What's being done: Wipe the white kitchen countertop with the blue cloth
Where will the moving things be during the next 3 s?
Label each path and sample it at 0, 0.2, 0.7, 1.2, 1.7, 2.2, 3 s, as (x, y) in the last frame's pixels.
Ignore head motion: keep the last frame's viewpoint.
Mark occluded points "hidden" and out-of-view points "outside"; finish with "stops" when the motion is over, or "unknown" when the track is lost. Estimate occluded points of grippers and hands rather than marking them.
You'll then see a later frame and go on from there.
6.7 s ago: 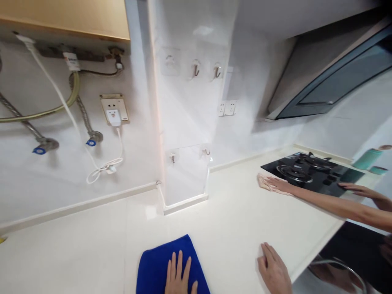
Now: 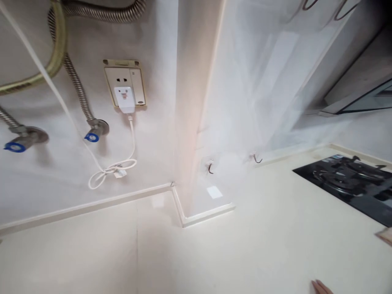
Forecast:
blue cloth: hidden hidden (125, 230) (159, 254) outside outside hidden

